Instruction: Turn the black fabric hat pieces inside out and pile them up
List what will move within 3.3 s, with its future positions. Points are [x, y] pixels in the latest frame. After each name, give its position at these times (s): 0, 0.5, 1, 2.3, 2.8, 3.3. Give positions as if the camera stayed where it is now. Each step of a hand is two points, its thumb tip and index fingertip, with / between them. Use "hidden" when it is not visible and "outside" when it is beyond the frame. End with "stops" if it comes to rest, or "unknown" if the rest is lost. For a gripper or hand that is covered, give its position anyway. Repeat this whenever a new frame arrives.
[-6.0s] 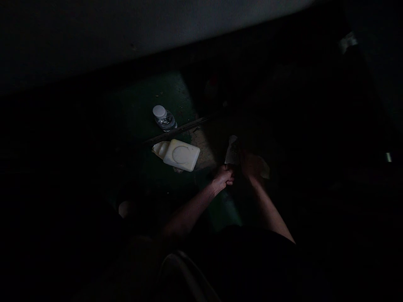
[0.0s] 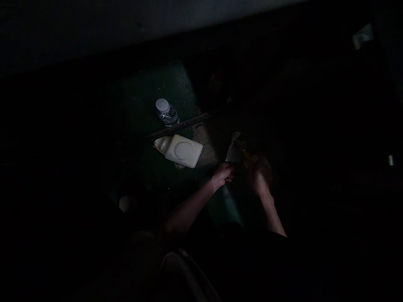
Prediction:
small dark hand tool: [245, 152] [246, 149] [244, 148] [241, 161] [244, 154] [246, 148]
right hand: [253, 163]/[258, 156] [250, 158]/[250, 153] [248, 161]/[247, 160] [246, 169]/[245, 165] unknown

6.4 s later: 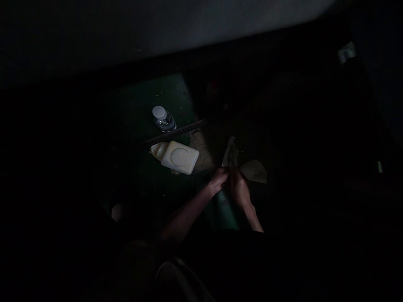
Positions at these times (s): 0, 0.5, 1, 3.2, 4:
small dark hand tool: [234, 160] [234, 163] [241, 163] [242, 165] [237, 160]

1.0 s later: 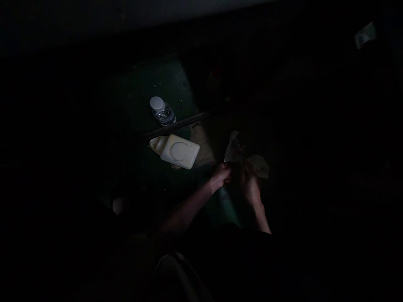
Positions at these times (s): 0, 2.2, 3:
right hand: [242, 166]/[241, 158] [242, 162]/[240, 158] [234, 163]/[235, 159]

